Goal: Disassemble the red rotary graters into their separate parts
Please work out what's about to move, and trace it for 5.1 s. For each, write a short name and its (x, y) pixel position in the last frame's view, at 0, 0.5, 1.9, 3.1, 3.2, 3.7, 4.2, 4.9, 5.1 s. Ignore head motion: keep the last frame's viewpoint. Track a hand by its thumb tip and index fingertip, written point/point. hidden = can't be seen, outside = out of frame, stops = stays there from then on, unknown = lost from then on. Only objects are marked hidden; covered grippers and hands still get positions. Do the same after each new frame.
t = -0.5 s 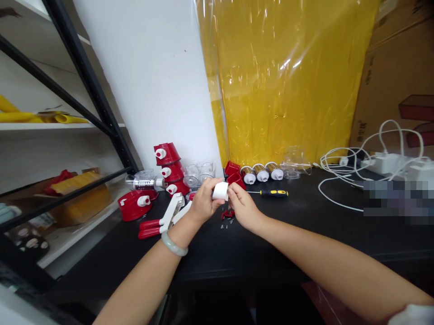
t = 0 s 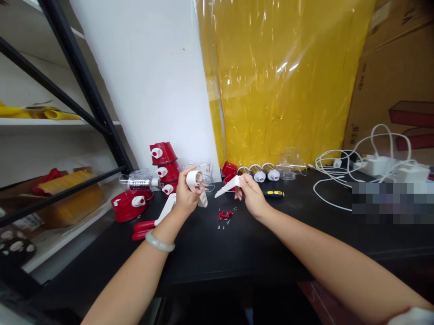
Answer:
white crank handle with red grip: (197, 186) (208, 196) (173, 190) (206, 224) (207, 225) (209, 227) (209, 228) (210, 224) (211, 218)
white plastic crank cover: (229, 186) (231, 187) (183, 211) (187, 209) stops
left hand: (198, 189)/(192, 167) (226, 201)/(217, 187) (178, 175)/(178, 172) (220, 185)/(230, 204) (221, 185)/(233, 206) (223, 188)/(232, 204) (224, 191)/(230, 206) (219, 186)/(221, 198) (215, 183)/(219, 194)
right hand: (241, 176)/(241, 188) (240, 176)/(239, 185) (189, 199)/(189, 196) (219, 213)/(216, 211) (219, 214)/(218, 212) (220, 215)/(221, 214) (221, 215)/(222, 215) (221, 212)/(217, 209) (219, 213)/(223, 207)

